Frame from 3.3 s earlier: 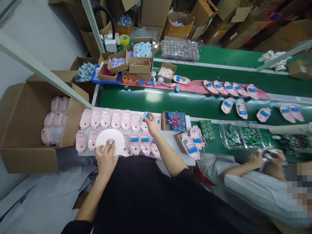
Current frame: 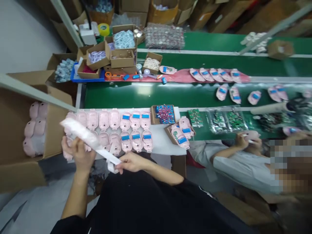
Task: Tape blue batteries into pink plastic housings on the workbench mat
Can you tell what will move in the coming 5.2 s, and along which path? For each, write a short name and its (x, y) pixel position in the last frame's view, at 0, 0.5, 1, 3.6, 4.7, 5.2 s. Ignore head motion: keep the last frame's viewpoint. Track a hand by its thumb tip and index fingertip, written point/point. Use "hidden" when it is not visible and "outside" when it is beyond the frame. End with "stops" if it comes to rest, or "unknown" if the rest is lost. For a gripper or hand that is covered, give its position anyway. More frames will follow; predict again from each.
white double-sided tape roll: (81, 133) (91, 139) (101, 146) (17, 216) (84, 150) (90, 149)
blue battery: hidden hidden (166, 110) (113, 117) stops
right hand: (116, 168)/(116, 165) (162, 118)/(159, 115) (167, 113)/(168, 113) (110, 122)/(110, 117) (143, 123)/(142, 122) (161, 109)/(161, 109)

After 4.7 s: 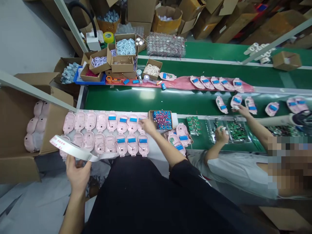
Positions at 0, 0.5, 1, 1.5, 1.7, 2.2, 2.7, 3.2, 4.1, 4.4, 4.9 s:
white double-sided tape roll: (74, 149) (80, 148) (87, 148) (96, 148) (95, 148) (89, 147) (85, 166) (11, 197) (49, 178) (61, 169) outside
blue battery: hidden (155, 116) (145, 128) (130, 154) (119, 146) (108, 142) (104, 162) (67, 177) (75, 166) (86, 136) (109, 144)
right hand: (138, 127)/(137, 126) (158, 114)/(158, 114) (152, 121)/(152, 121) (133, 144)/(133, 142) (119, 139)/(122, 139) (106, 149)/(108, 135) (101, 138)/(103, 133) (72, 186)/(64, 172) (70, 176)/(75, 163) (82, 142)/(89, 137) (110, 146)/(111, 144)

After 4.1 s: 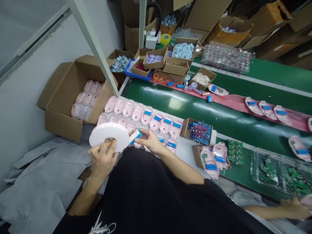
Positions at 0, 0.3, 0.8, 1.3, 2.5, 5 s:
white double-sided tape roll: (109, 138) (113, 136) (57, 157) (63, 157) (90, 155) hidden
blue battery: (136, 136) (143, 116) (140, 133) (138, 133) hidden (140, 133)
left hand: (115, 149)/(115, 140) (114, 150)/(117, 140) (78, 161)/(66, 157) (81, 161)/(70, 155) (103, 159)/(95, 154) unknown
right hand: (134, 143)/(133, 135) (142, 120)/(143, 118) (141, 135)/(141, 134) (139, 134)/(140, 134) (144, 138)/(134, 134) (193, 123)/(196, 123)

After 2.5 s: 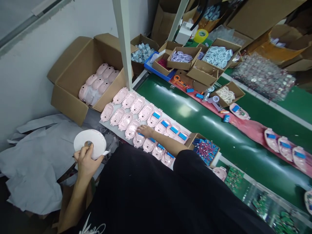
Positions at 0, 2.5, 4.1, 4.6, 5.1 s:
white double-sided tape roll: (90, 144) hidden (102, 138) (84, 139) (97, 123)
blue battery: hidden hidden (141, 122) (132, 125) (134, 124)
right hand: (145, 138)/(137, 132) (201, 138)/(203, 139) (138, 121)/(142, 117) (133, 127)/(132, 124) (111, 136)/(115, 128)

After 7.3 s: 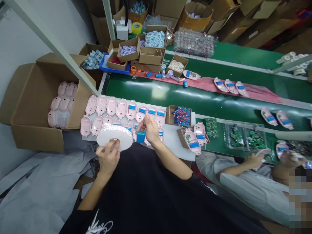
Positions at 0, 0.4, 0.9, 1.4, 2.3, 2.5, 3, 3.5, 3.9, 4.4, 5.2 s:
white double-sided tape roll: (115, 138) (116, 138) (110, 136) (92, 147) (82, 151) (86, 133) (106, 118) (111, 122) (115, 125) (117, 129) (84, 156)
blue battery: (140, 136) (133, 131) (124, 131) (125, 111) (120, 106) (122, 105) (122, 105) (122, 105) (122, 105) (122, 105) hidden
blue battery: hidden hidden hidden hidden hidden hidden hidden (177, 109) (168, 114) (145, 123) (116, 104)
left hand: (115, 148)/(118, 141) (116, 149)/(119, 141) (110, 147)/(112, 137) (96, 154)/(93, 145) (87, 154)/(84, 148) (93, 139)/(86, 133) (117, 127)/(110, 119) unknown
right hand: (147, 114)/(142, 125) (133, 117)/(132, 125) (124, 137)/(122, 127) (120, 113)/(123, 110) (122, 108)/(121, 106) (107, 123)/(105, 120) (147, 127)/(147, 126) (179, 110)/(178, 110) (175, 110)/(169, 110) (140, 131)/(142, 121) (113, 105)/(116, 101)

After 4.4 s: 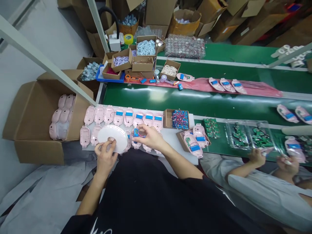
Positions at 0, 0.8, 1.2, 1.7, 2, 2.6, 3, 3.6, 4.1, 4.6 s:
white double-sided tape roll: (112, 139) (82, 167) (72, 185) (78, 180) (79, 181) (91, 159) (120, 139) stops
blue battery: (136, 133) (111, 113) (109, 113) (109, 114) (111, 114) stops
left hand: (114, 149)/(115, 142) (87, 172)/(84, 166) (76, 186)/(74, 182) (81, 182)/(78, 178) (84, 182)/(80, 178) (95, 163)/(92, 157) (114, 135)/(119, 132) (113, 119)/(114, 120) (113, 120)/(113, 122) (113, 114)/(114, 113)
right hand: (131, 141)/(133, 131) (109, 115)/(112, 111) (110, 114)/(110, 114) (111, 115)/(111, 112) (114, 116)/(115, 114) (113, 118)/(117, 117) stops

